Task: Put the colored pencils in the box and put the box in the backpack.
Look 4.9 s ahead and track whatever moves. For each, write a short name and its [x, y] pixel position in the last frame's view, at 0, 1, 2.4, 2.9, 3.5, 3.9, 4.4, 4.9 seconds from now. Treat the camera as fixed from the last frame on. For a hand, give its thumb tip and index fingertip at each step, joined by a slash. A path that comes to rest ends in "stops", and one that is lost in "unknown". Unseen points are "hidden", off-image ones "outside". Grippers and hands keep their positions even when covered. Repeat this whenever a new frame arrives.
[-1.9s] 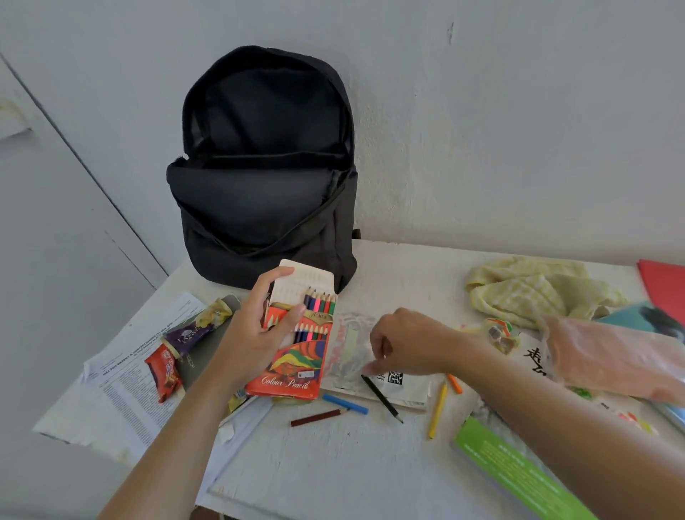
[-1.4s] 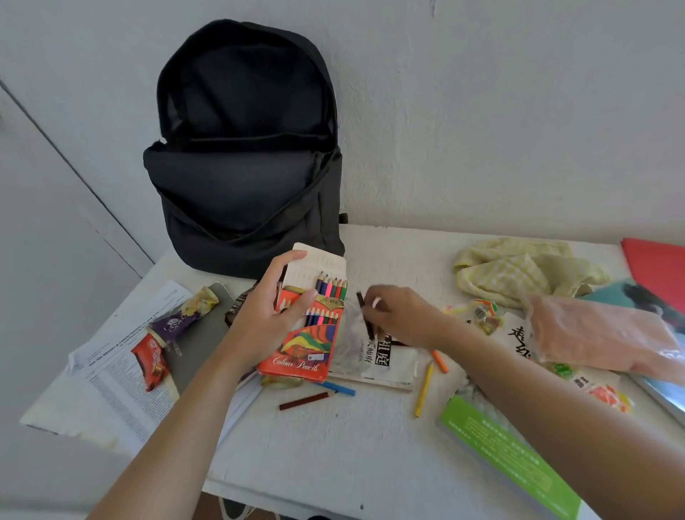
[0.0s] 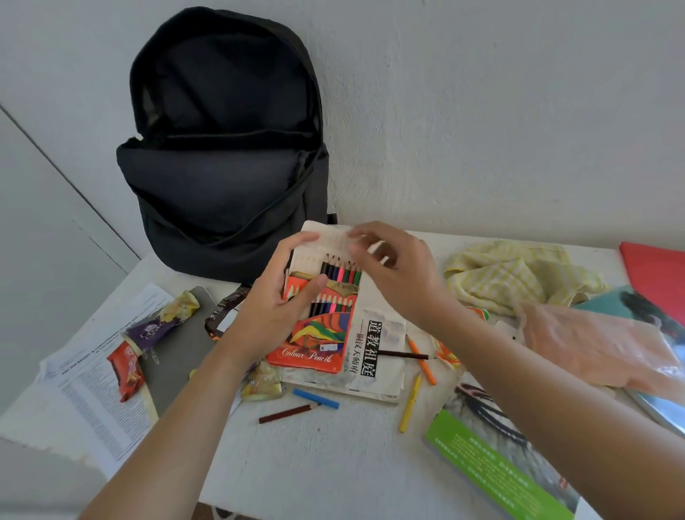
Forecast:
red colored pencil box: [316, 313] [308, 321] [251, 350] [253, 354] [253, 357] [246, 358] [263, 349] [300, 325]
dark brown pencil: [405, 355] [341, 265] hidden hidden hidden hidden hidden hidden
blue pencil: [316, 399] [316, 399] [316, 399] [301, 385] [310, 391] [317, 391] [338, 351] [318, 249]
left hand: [323, 278]/[315, 240] [325, 285]/[318, 243] [260, 314]/[245, 280] [259, 320]/[243, 287] [261, 323]/[243, 290] [255, 323]/[240, 289] [270, 316]/[256, 280] [310, 291]/[296, 245]
right hand: [354, 246]/[348, 242] [342, 260]/[323, 256] [309, 390]/[315, 382] [299, 388]/[308, 378] [311, 392]/[312, 388] [312, 395]/[314, 385] [346, 351]/[348, 350] [327, 233]/[340, 217]

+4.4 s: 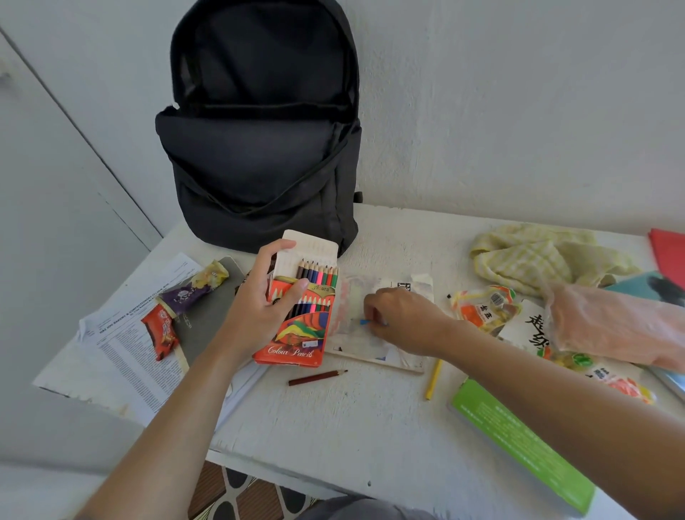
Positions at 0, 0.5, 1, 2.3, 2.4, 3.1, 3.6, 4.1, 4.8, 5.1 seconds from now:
red colored pencil box: [299, 311] [336, 289] [326, 290] [289, 310] [303, 313] [347, 303] [369, 309] [363, 308] [375, 301] [385, 305]
blue pencil: [365, 322] [356, 216] [332, 240] hidden hidden hidden hidden [376, 267] [394, 260] [393, 259]
reddish-brown pencil: [317, 377] [317, 377] [317, 377] [314, 256] [315, 251] [358, 244] hidden hidden hidden hidden
orange pencil: [445, 331] [445, 331] [445, 331] [445, 331] [445, 331] [445, 331] [445, 331] [454, 338] [440, 232] [418, 218]
left hand: [306, 280]/[294, 245] [347, 257]/[334, 211] [342, 256]/[326, 211] [303, 278]/[287, 235] [320, 282]/[308, 236] [372, 264]/[360, 215] [393, 271]/[382, 220] [380, 274]/[368, 231] [398, 267]/[387, 218] [409, 265]/[399, 215]
right hand: [373, 321]/[375, 321] [366, 200]/[378, 186] [327, 244]/[338, 230] [339, 239]/[342, 249] [339, 233]/[338, 238] [350, 253]/[360, 229] [372, 249]/[382, 238] [431, 323]/[450, 319] [436, 227]/[446, 206] [407, 209]/[422, 192]

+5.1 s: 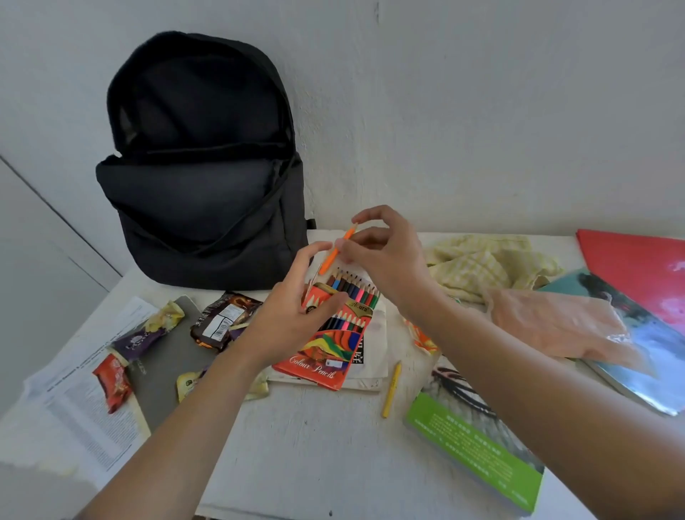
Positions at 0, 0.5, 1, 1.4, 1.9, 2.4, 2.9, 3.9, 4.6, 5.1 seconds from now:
red colored pencil box: [327, 331] [321, 330] [311, 346] [312, 359] [301, 359] [291, 343] [294, 332] [301, 309] [305, 300] [301, 276]
blue pencil: [331, 286] [329, 285] [320, 301] [320, 315] [311, 314] hidden hidden [305, 258] hidden hidden
orange pencil: [336, 250] [324, 283] [308, 299] [302, 313] hidden hidden hidden [282, 248] hidden hidden
yellow pencil: [392, 389] [392, 389] [391, 389] [395, 362] [328, 282] [293, 274] [286, 275] [289, 249] hidden hidden
left hand: [347, 291]/[334, 245] [339, 293]/[326, 248] [328, 311]/[317, 264] [329, 324]/[321, 279] [320, 321]/[309, 276] [316, 300]/[300, 250] [314, 287]/[293, 232] [310, 271]/[289, 233] [321, 253]/[308, 230] [305, 224]/[286, 233]
right hand: [339, 238]/[353, 221] [373, 271]/[373, 282] [397, 388]/[405, 364] [385, 356]/[399, 344] [337, 273]/[351, 266] [289, 277]/[304, 266] [292, 269]/[291, 265] [322, 244]/[320, 236] [328, 258]/[325, 249] [315, 255]/[314, 232]

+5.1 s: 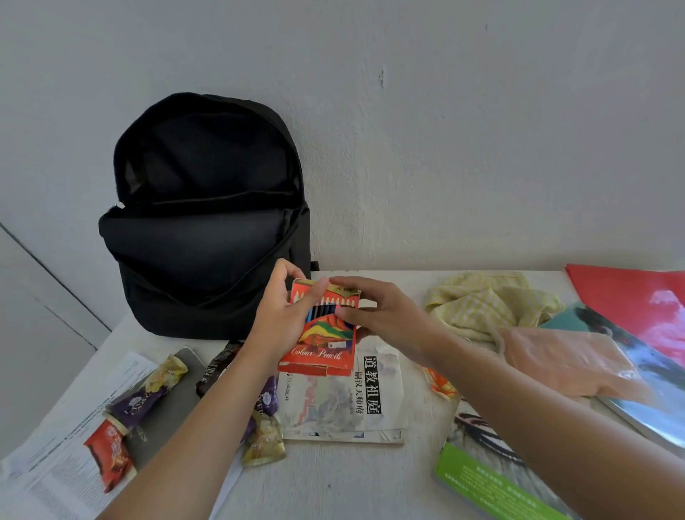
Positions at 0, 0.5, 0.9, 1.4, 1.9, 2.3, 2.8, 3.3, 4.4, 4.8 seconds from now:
red colored pencil box: [321, 327] [315, 276] [326, 261] [327, 255] [318, 252] [320, 248] [308, 244] [248, 256] [229, 146] [256, 162]
left hand: [324, 275]/[303, 283] [285, 246]/[292, 256] [291, 237]/[296, 245] [287, 237]/[290, 244] [282, 229]/[278, 237] [281, 225]/[276, 232] [289, 220]/[286, 212] [235, 234]/[244, 212] [182, 213]/[185, 189] [179, 228]/[185, 220]
right hand: [336, 306]/[331, 281] [339, 306]/[341, 260] [345, 289]/[350, 255] [350, 271]/[345, 260] [358, 269]/[347, 263] [366, 251]/[351, 259] [347, 256]/[338, 262] [263, 258]/[266, 234] [238, 154]/[249, 133] [265, 163]/[278, 144]

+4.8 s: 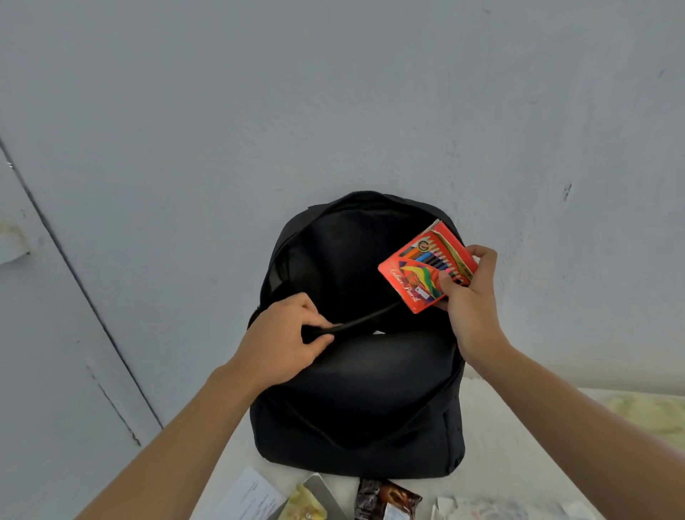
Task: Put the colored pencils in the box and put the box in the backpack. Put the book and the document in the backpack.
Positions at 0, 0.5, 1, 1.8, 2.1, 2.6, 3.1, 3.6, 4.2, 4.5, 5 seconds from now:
red colored pencil box: [428, 267] [423, 301] [430, 292] [433, 261] [442, 276] [379, 270] [322, 290] [323, 285] stops
purple and gold snack packet: [302, 506] [302, 506] [302, 506] [302, 506] [302, 506] [302, 506] [302, 506] [302, 506] outside outside outside
dark brown snack packet: [386, 502] [386, 502] [386, 502] [386, 502] [386, 502] [386, 502] [386, 502] [386, 502] [386, 502] outside outside
left hand: [334, 335]/[336, 324] [367, 317]/[372, 302] [379, 354]/[379, 282] [387, 346]/[385, 340] [362, 317]/[370, 313] [326, 323]/[331, 309] [316, 318]/[305, 301] [331, 317]/[331, 321] [333, 505]/[338, 488] outside outside
right hand: [441, 269]/[460, 251] [435, 296]/[432, 275] [453, 270]/[444, 255] [468, 247]/[465, 250] [474, 256]/[470, 256] [401, 251]/[398, 254] [324, 283]/[321, 271] [332, 289]/[339, 255] [377, 427]/[371, 427] outside outside

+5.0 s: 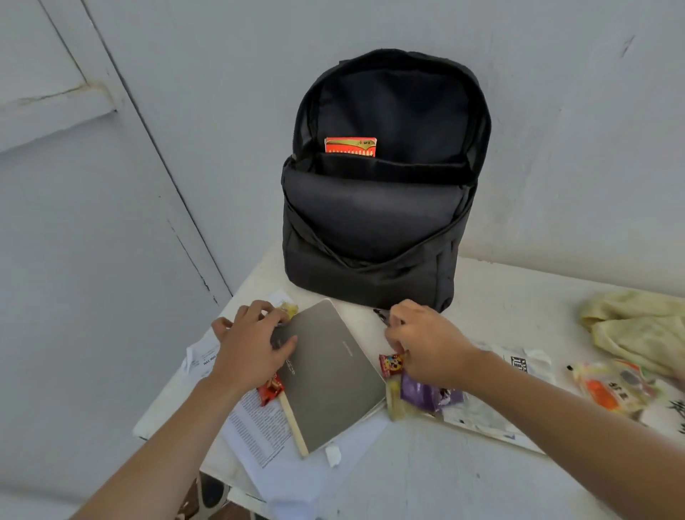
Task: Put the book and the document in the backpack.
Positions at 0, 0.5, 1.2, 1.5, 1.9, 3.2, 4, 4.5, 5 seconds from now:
gray book: [326, 375] [324, 376] [339, 384] [343, 356] [373, 231] [431, 107] [406, 135] [392, 141] [400, 147]
purple and gold snack packet: [278, 324] [248, 330] [252, 331] [267, 331] [267, 331] hidden hidden hidden hidden
red snack packet: [270, 389] [253, 379] [253, 379] [253, 379] [253, 379] hidden hidden hidden hidden
dark brown snack packet: [392, 327] [409, 331] [409, 331] [409, 331] [409, 331] hidden hidden hidden hidden
left hand: [295, 330]/[288, 318] [259, 331]/[259, 313] [271, 343]/[268, 304] [290, 347]/[291, 314] [331, 221]/[341, 201] [365, 171]/[369, 136] [374, 172]/[376, 162] [367, 171]/[367, 156] [377, 169]/[369, 176]
right hand: [405, 356]/[401, 351] [322, 334]/[322, 303] [323, 357]/[317, 316] [330, 316]/[337, 296] [387, 175]/[391, 163] [472, 67]/[467, 55] [439, 107]/[415, 97] [410, 119]/[396, 105] [426, 122]/[402, 119]

